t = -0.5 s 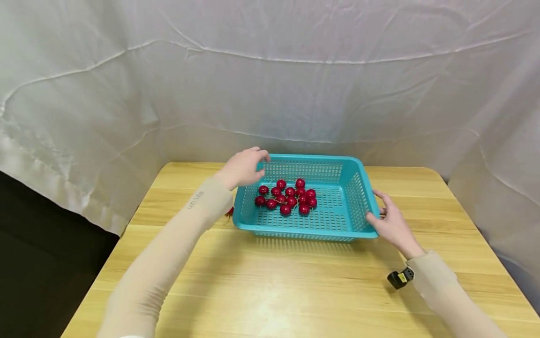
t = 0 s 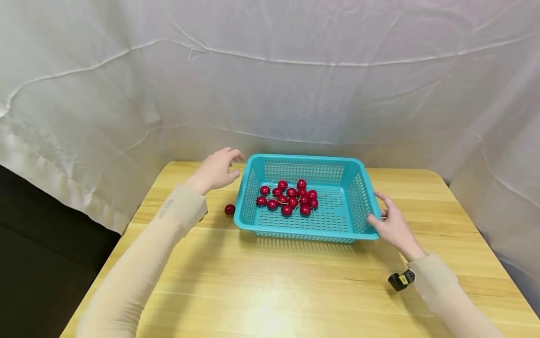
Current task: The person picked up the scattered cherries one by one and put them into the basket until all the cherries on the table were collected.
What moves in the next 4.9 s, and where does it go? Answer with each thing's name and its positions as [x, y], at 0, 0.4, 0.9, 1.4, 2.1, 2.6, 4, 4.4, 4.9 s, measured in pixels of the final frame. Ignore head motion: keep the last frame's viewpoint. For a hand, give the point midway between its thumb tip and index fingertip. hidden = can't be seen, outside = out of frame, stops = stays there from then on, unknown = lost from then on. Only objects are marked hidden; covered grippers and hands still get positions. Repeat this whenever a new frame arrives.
red cherry: [229, 209] [229, 209] [229, 209] [229, 209] [231, 210] [232, 210] [227, 211] [224, 209] [220, 203]
left hand: [244, 165] [229, 174] [228, 192] [233, 203] [237, 208] [239, 210] [228, 217] [226, 215] [224, 210]

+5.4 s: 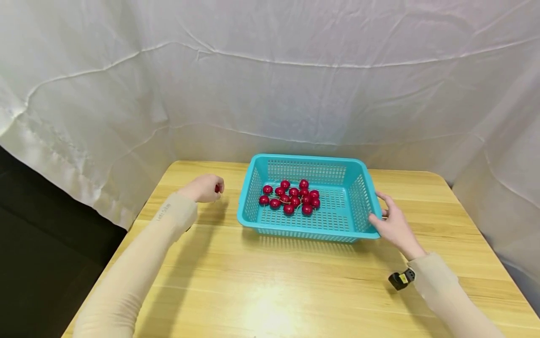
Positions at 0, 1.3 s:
red cherry: [218, 188] [262, 160]
left hand: [220, 194] [265, 164]

